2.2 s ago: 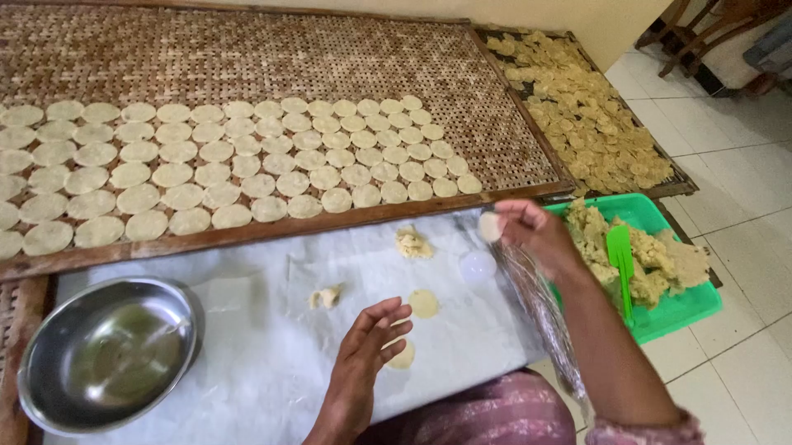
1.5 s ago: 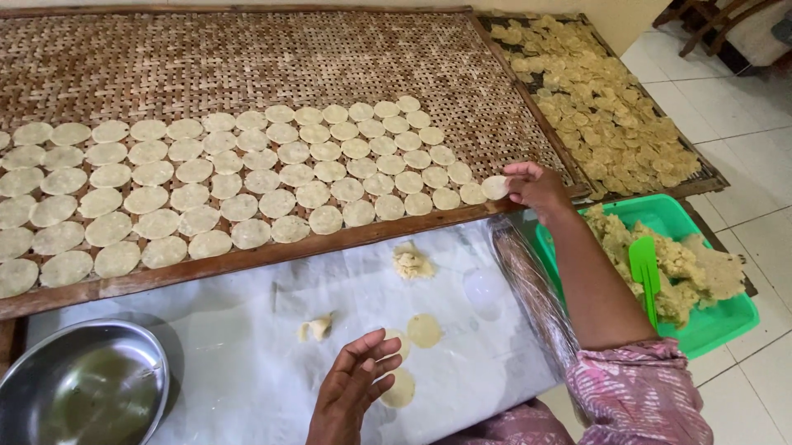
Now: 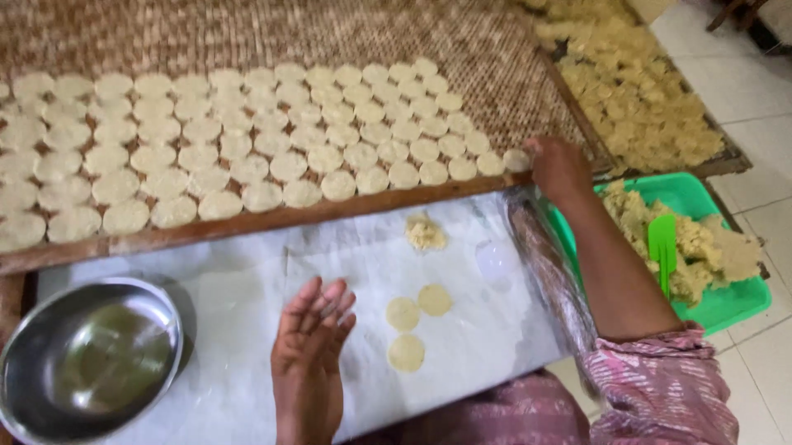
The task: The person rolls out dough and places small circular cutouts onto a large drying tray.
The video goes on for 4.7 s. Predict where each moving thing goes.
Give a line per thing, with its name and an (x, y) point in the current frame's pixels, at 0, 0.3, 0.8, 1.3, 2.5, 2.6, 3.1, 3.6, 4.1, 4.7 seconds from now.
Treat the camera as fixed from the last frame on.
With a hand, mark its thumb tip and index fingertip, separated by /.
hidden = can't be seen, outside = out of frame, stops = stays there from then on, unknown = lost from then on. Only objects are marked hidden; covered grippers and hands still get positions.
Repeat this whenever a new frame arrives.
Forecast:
thin round dough cutout: (406, 354) (406, 354) (406, 354) (397, 345) (425, 343) (417, 344) (410, 334) (449, 273) (495, 126) (503, 131)
left hand: (331, 320)/(317, 284) (298, 309)/(283, 277) (293, 310)/(282, 276) (297, 308)/(287, 276) (346, 306)/(350, 280) (361, 304)/(374, 284) (377, 312)/(402, 297) (379, 310)/(395, 295) (368, 305)/(380, 289) (370, 310)/(379, 296)
right hand: (536, 153)/(528, 151) (480, 226)/(487, 222) (407, 362)/(415, 354) (406, 357)/(398, 334) (424, 343)/(428, 330) (431, 336)/(433, 325) (434, 315)/(427, 292) (462, 267)/(453, 251) (508, 123)/(508, 113) (514, 130)/(513, 120)

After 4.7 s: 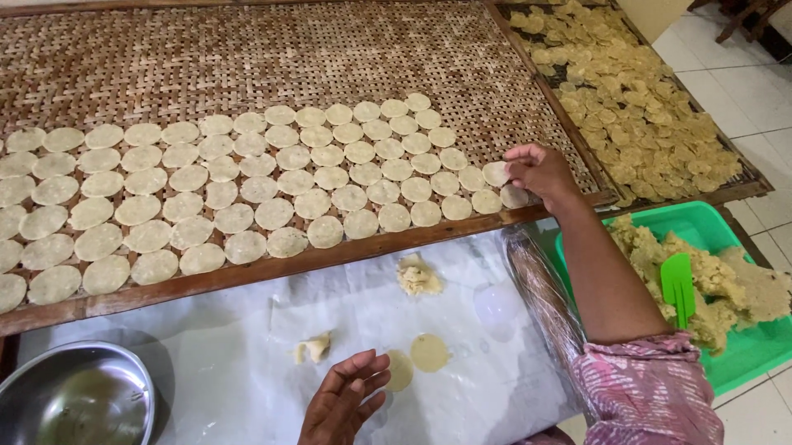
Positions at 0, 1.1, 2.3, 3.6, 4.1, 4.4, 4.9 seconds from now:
thin round dough cutout: (429, 352) (429, 352) (429, 352) (432, 346) (426, 351) (414, 353) (383, 378)
left hand: (360, 379)/(370, 359) (345, 390)/(347, 357) (319, 383)/(315, 361) (350, 382)/(353, 362) (357, 383)/(361, 363) (377, 387)/(385, 361) (334, 376)/(353, 340)
right hand: (509, 169)/(507, 158) (507, 173)/(508, 171) (422, 367)/(428, 348) (445, 336)/(437, 325) (436, 349)/(440, 338) (426, 364)/(416, 342) (426, 386)/(410, 381)

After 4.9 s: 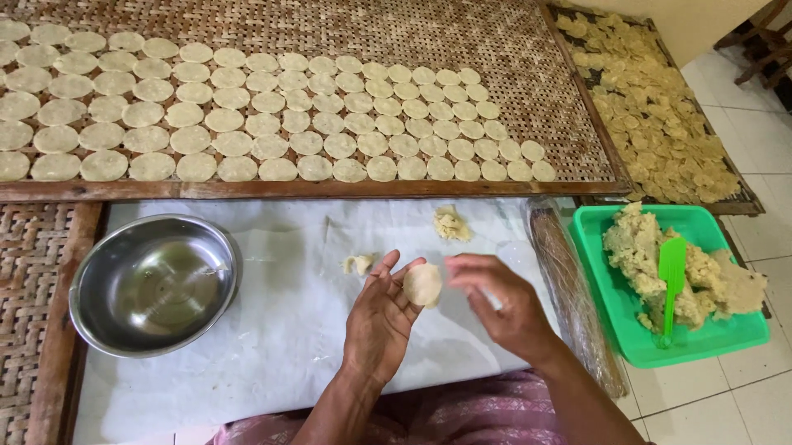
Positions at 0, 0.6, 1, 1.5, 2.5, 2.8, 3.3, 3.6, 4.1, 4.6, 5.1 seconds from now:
thin round dough cutout: (422, 284) (422, 285) (422, 285) (529, 174) (517, 131) stops
left hand: (382, 273)/(396, 254) (385, 273)/(401, 251) (390, 273)/(407, 254) (371, 275)/(385, 256) (369, 292)/(374, 273) (372, 301)/(372, 274) (373, 310)/(370, 277) (344, 287)/(340, 258) (282, 261)/(271, 234) (304, 261)/(294, 235) (313, 258)/(307, 232)
right hand: (463, 291)/(452, 281) (451, 279)/(448, 253) (437, 283)/(439, 250) (537, 171)/(543, 152) (526, 127)/(527, 114) (524, 127)/(525, 120) (528, 125)/(527, 122) (536, 116)/(539, 107) (429, 279)/(430, 276) (424, 303)/(422, 283) (425, 290)/(418, 285)

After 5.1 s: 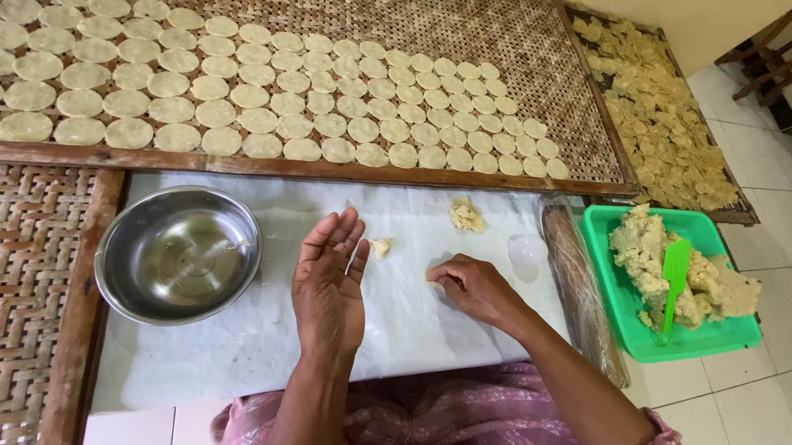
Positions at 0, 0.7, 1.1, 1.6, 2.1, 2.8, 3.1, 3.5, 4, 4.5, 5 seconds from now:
thin round dough cutout: (434, 277) (445, 273) (443, 266) (448, 249) (545, 114) (532, 109) (533, 108) (530, 110) stops
larger lump of dough scraps: (465, 216) (465, 216) (465, 216) (465, 216) (465, 216) (465, 216) (465, 216) (465, 216) (465, 216) (468, 207) (375, 249)
left hand: (339, 244)/(334, 218) (393, 256)/(406, 241) (402, 257)/(429, 250) (404, 256)/(423, 247) (370, 275)/(380, 264) (363, 293)/(370, 288) (360, 295)/(367, 290) (334, 294)/(344, 292) (313, 275)/(308, 254) (309, 254)/(303, 228) (312, 252)/(306, 225)
right hand: (440, 283)/(433, 278) (463, 270)/(457, 260) (468, 254)/(456, 250) (460, 252)/(454, 238) (551, 111)/(551, 102) (543, 111)/(543, 102) (543, 107)/(543, 100) (539, 110)/(540, 105) (514, 143)/(513, 140) (467, 216)/(465, 193) (388, 264)/(368, 242)

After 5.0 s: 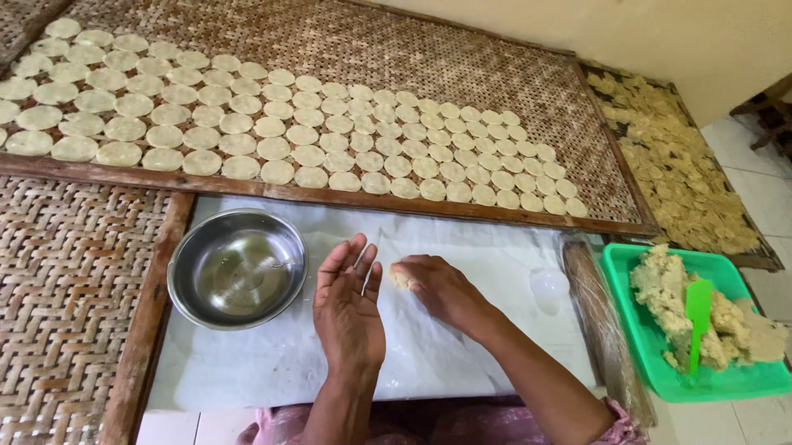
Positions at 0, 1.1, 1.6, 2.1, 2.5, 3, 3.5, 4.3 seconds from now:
larger lump of dough scraps: (402, 274) (464, 301) stops
green plastic spatula: (697, 319) (697, 319) (693, 306) (752, 313) (771, 339) (761, 329) (746, 331) (720, 347)
left hand: (348, 272)/(343, 247) (372, 265)/(372, 242) (381, 264)/(382, 243) (381, 263)/(381, 243) (381, 268)/(382, 247) (382, 269)/(384, 250) (371, 271)/(376, 252) (389, 272)/(394, 254)
right hand: (415, 288)/(396, 267) (678, 318)/(687, 294) (683, 330)/(711, 306) (747, 335)/(760, 319) (788, 356)/(761, 339) (779, 347)/(744, 322) (767, 349)/(732, 323) (710, 351)/(705, 336)

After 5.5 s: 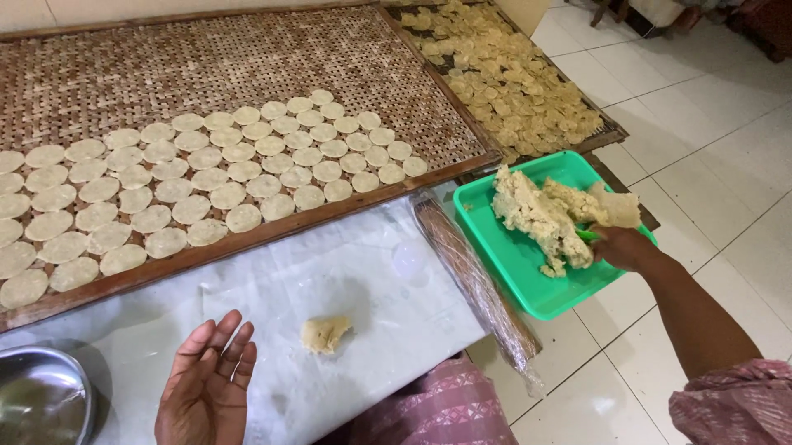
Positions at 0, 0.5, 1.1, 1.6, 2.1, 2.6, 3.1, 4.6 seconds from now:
green plastic spatula: (594, 236) (611, 220) (594, 233) (618, 222) (610, 241) (594, 249) (561, 271) (502, 221)
chunk of pale dough: hidden hidden (574, 249) (573, 246) (573, 246) (565, 255) (518, 263) (533, 265)
left hand: (207, 353)/(212, 325) (218, 343)/(226, 315) (219, 346)/(226, 320) (224, 342)/(232, 316) (227, 340)/(234, 312) (233, 340)/(240, 314) (224, 342)/(232, 317) (206, 357)/(214, 329)
right hand: (593, 252)/(587, 241) (616, 226)/(610, 229) (596, 240)/(580, 233) (629, 234)/(617, 225) (611, 243)/(614, 243) (601, 260)/(599, 256) (563, 279)/(574, 278) (531, 276)/(536, 247)

